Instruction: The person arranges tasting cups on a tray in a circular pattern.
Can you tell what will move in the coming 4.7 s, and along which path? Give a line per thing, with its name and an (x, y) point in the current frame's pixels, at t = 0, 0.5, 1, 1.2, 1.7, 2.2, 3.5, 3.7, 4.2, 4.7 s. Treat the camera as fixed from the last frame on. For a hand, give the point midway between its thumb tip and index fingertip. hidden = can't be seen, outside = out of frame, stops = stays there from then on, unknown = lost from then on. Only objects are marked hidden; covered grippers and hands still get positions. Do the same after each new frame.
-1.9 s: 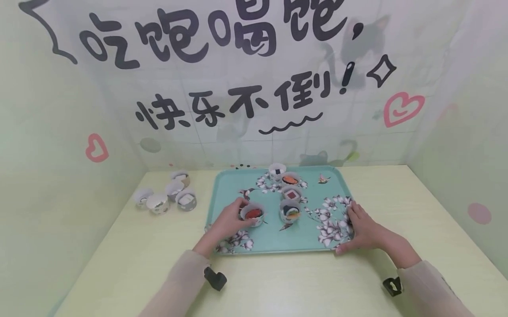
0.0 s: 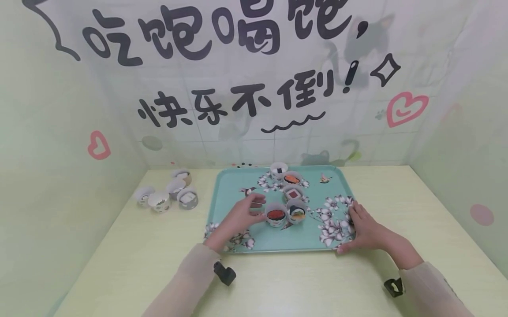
left hand: (259, 206) (249, 204) (238, 200) (235, 201) (227, 200) (214, 196) (182, 190) (181, 192) (178, 193) (178, 194)

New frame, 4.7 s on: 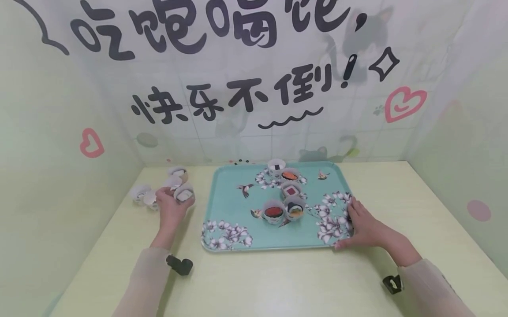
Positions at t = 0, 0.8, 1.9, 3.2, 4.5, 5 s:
gray cup with white square sushi: (184, 195) (192, 197) (215, 187) (250, 195) (254, 201) (255, 201)
left hand: (174, 193) (187, 195) (210, 185) (246, 193) (250, 197) (243, 196)

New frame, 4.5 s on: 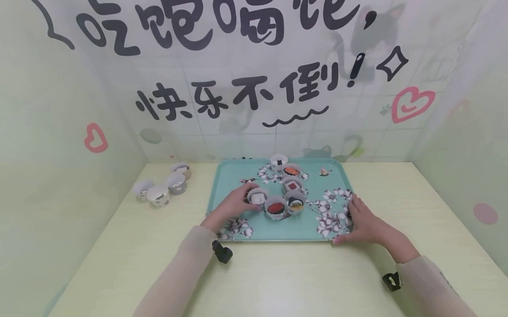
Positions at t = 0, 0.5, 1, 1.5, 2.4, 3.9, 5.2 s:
white cup with green-garnished sushi: (158, 196) (158, 196) (158, 196) (158, 196) (159, 194) (159, 197) (180, 182)
left hand: (253, 196) (246, 194) (235, 190) (213, 189) (156, 186) (150, 194) (174, 180)

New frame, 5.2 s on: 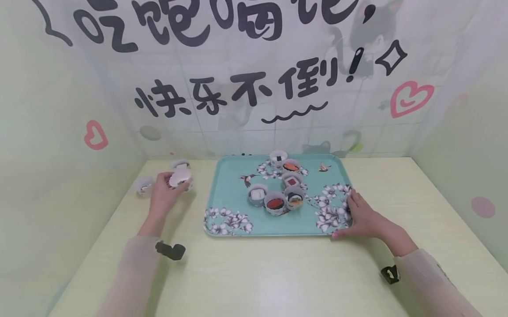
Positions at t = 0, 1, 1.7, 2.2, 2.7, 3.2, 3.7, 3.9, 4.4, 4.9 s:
white cup with green-garnished sushi: (180, 179) (227, 175) (245, 180) stops
left hand: (174, 177) (221, 173) (238, 178) (240, 181) (239, 179) (233, 176) (220, 171) (214, 167) (193, 163) (174, 166)

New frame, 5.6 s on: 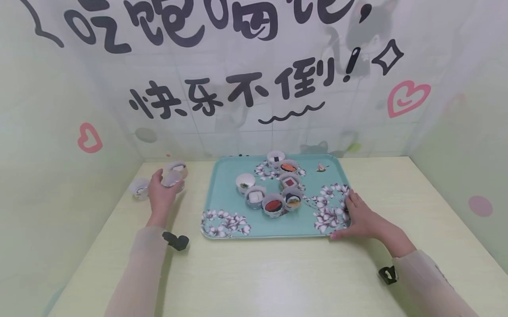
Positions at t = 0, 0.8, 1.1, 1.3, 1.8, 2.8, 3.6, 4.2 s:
pale lavender cup with white sushi: (172, 180) (172, 181) (173, 179) (174, 177) (183, 170) (226, 159) (245, 165) (248, 170)
left hand: (164, 174) (165, 179) (165, 180) (167, 177) (176, 169) (219, 159) (239, 163) (241, 167)

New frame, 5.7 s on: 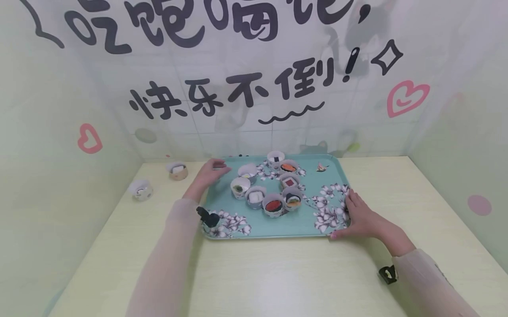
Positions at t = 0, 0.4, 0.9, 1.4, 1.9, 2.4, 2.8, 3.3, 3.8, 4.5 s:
pinkish cup with white sushi: (178, 171) (178, 171) (178, 171) (178, 171) (177, 169) (178, 169) (179, 169) (185, 157) (216, 148) (253, 154)
left hand: (220, 164) (204, 161) (183, 160) (170, 160) (168, 165) (169, 167) (172, 167) (180, 153) (211, 145) (247, 151)

